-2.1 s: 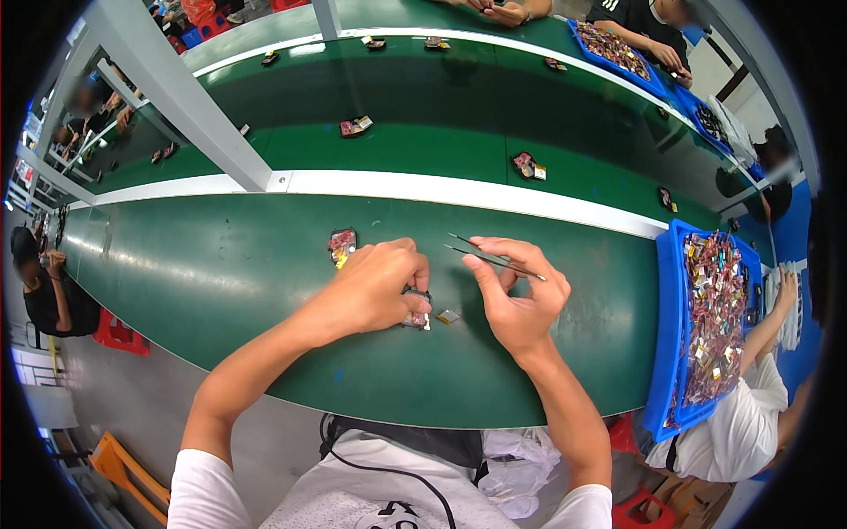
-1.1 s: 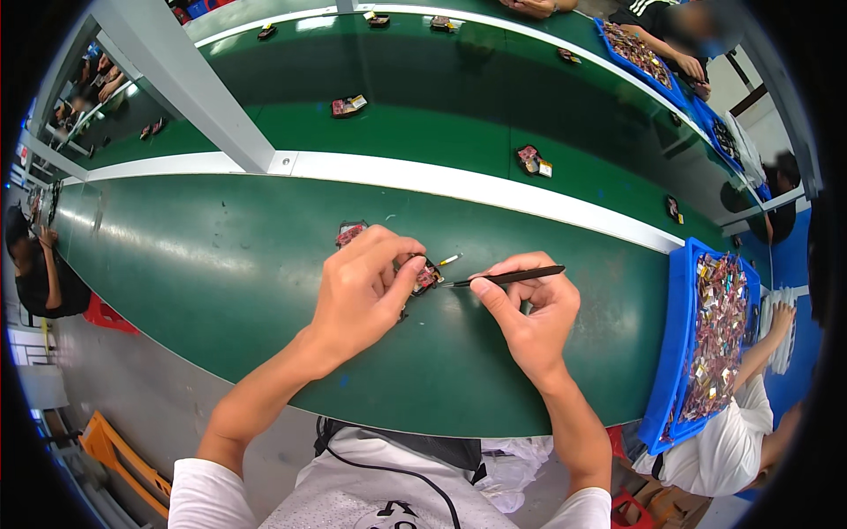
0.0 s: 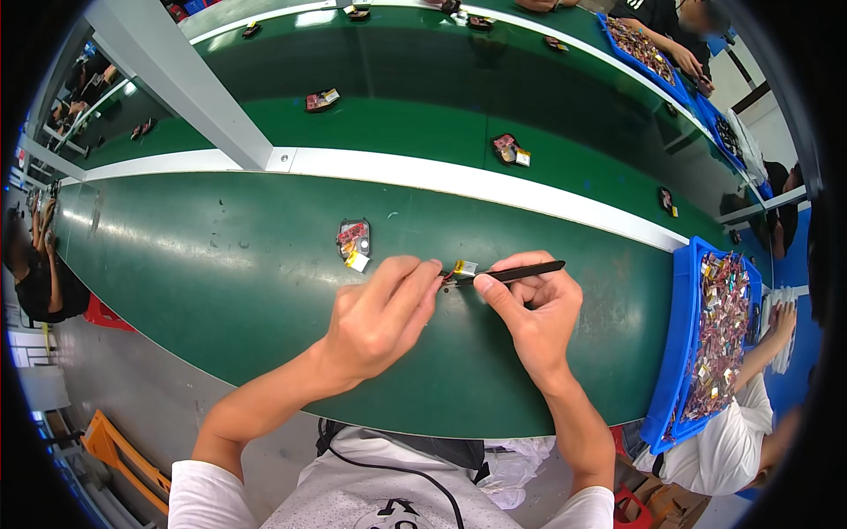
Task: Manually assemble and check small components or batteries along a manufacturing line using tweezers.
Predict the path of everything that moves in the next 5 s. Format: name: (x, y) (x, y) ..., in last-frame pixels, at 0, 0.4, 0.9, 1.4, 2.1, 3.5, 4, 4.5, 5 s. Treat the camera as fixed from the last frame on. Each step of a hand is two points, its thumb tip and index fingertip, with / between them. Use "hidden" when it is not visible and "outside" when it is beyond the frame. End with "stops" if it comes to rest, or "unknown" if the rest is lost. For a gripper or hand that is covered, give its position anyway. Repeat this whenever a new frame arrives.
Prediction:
black tweezers: (511, 272) (517, 275) (527, 273) (535, 275) (544, 304) (558, 305) (559, 308) (560, 308) (565, 304)
black circuit module with battery: (443, 278) (450, 280) (452, 274) (459, 277) (474, 285) (493, 297) (497, 297) stops
left hand: (424, 278)/(435, 264) (434, 281)/(440, 269) (446, 283)/(458, 248) (447, 277)/(462, 252) (464, 268)/(482, 261) (492, 280)/(504, 276) (493, 277)/(508, 278) (492, 281)/(508, 281) (499, 278)/(513, 276)
right hand: (481, 277)/(496, 269) (487, 281)/(501, 272) (503, 279)/(516, 264) (512, 284)/(522, 267) (504, 303)/(523, 296) (522, 308)/(536, 301) (524, 309)/(539, 302) (524, 311)/(539, 302) (534, 307)/(549, 298)

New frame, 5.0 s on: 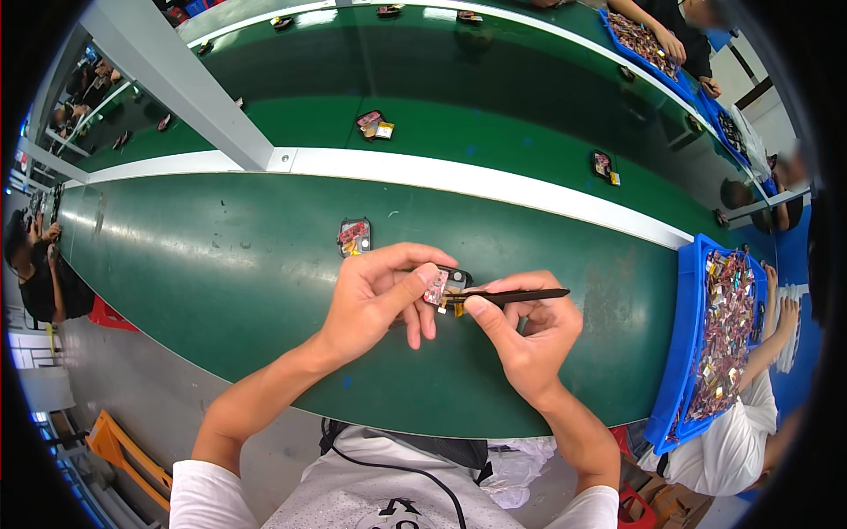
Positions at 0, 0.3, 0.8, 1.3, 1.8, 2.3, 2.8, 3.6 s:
black tweezers: (510, 296) (508, 305) (501, 311) (497, 308) (484, 324) (472, 328) (505, 274) (496, 273)
black circuit module with battery: (446, 287) (442, 278) (440, 275) (434, 270) (429, 266) (426, 275) (447, 182) (352, 111)
left hand: (428, 267)/(451, 266) (424, 260)/(447, 259) (422, 258)/(443, 255) (422, 258)/(442, 255) (426, 266)/(440, 254) (425, 273)/(436, 263) (444, 170)/(452, 170) (299, 122)/(301, 116)
right hand: (472, 299)/(490, 290) (468, 305)/(486, 293) (462, 308)/(480, 299) (459, 305)/(477, 295) (454, 309)/(456, 307) (449, 314)/(445, 311) (481, 265)/(497, 264) (472, 266)/(485, 263)

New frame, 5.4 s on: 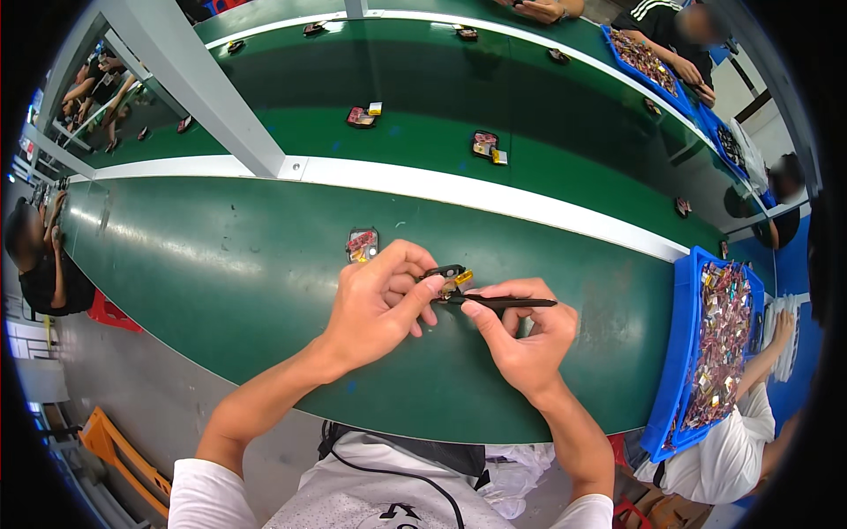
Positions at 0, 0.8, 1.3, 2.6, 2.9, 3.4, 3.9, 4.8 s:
black tweezers: (502, 302) (502, 288) (509, 303) (493, 311) (489, 320) (484, 332) (485, 333) (514, 287)
black circuit module with battery: (446, 283) (445, 286) (447, 288) (425, 277) (424, 280) (429, 282) (437, 288) (478, 139)
left hand: (434, 282)/(432, 270) (439, 289)/(443, 273) (439, 283)/(443, 275) (428, 281)/(429, 266) (427, 282)/(429, 267) (437, 283)/(434, 270) (439, 286)/(435, 273) (378, 115)/(375, 109)
right hand: (472, 301)/(490, 290) (475, 296)/(488, 286) (476, 303)/(492, 296) (461, 309)/(478, 300) (456, 314)/(469, 309) (462, 319)/(460, 320) (463, 322)/(460, 323) (489, 285)/(504, 279)

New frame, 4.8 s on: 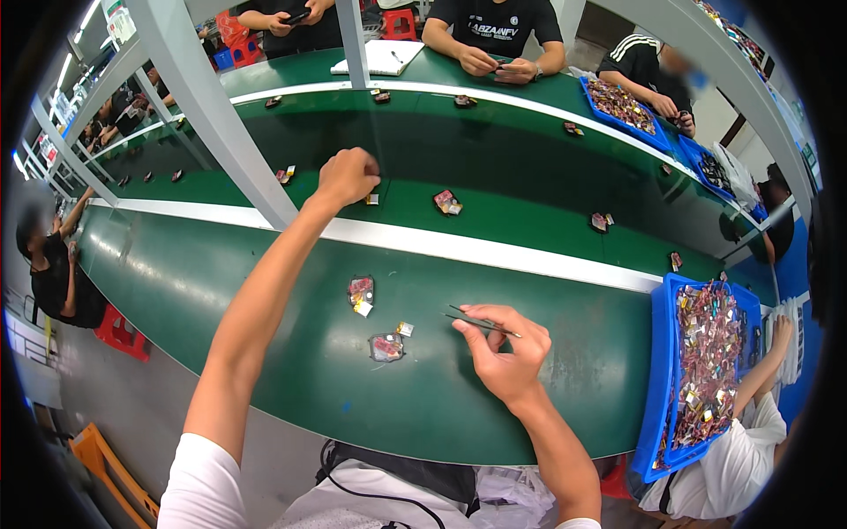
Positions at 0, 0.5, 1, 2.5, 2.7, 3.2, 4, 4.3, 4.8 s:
black tweezers: (483, 321) (480, 321) (492, 314) (480, 324) (484, 320) (489, 332) (478, 345) (480, 333) (473, 343)
black circuit module with battery: (368, 196) (342, 201) (404, 296) (422, 317) (425, 315) stops
left hand: (376, 180)/(374, 174) (344, 190)/(339, 189) (405, 289)/(412, 285) (422, 313)/(429, 309) (423, 311)/(436, 309) (420, 307)/(439, 307) (418, 310)/(439, 303) (423, 316)/(438, 306) (425, 314)/(438, 303)
right hand: (462, 321)/(474, 314) (459, 320)/(471, 314) (469, 321)/(482, 312) (453, 333)/(464, 322) (456, 329)/(467, 320) (457, 333)/(471, 327) (450, 340)/(464, 339) stops

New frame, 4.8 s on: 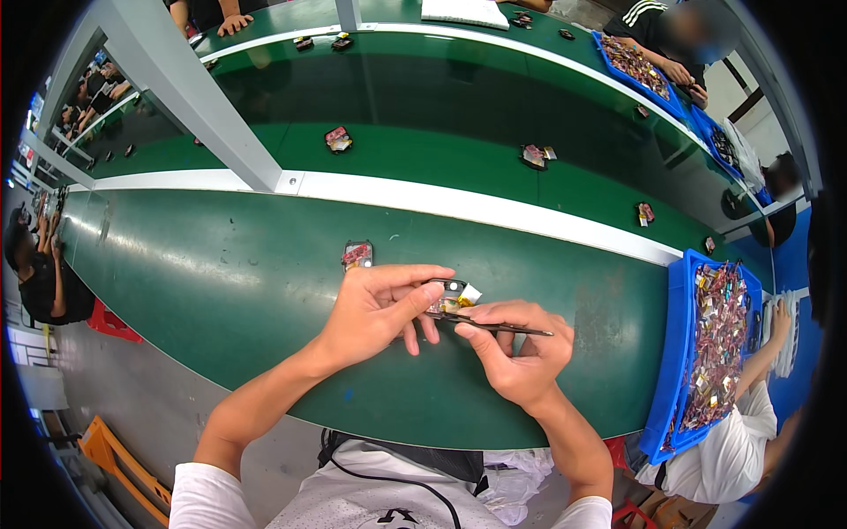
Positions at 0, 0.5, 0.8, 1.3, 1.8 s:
black tweezers: (495, 325) (490, 340) (486, 340) (502, 311) (488, 321)
black circuit module with battery: (447, 298) (449, 300) (446, 302) (394, 131) (401, 140)
left hand: (437, 290)/(450, 275) (444, 303)/(454, 282) (444, 297)/(451, 285) (379, 111)/(367, 99) (489, 133)/(465, 133)
right hand: (465, 323)/(482, 314) (462, 330)/(468, 330) (460, 330)/(465, 330) (481, 302)/(498, 301) (471, 311)/(483, 311)

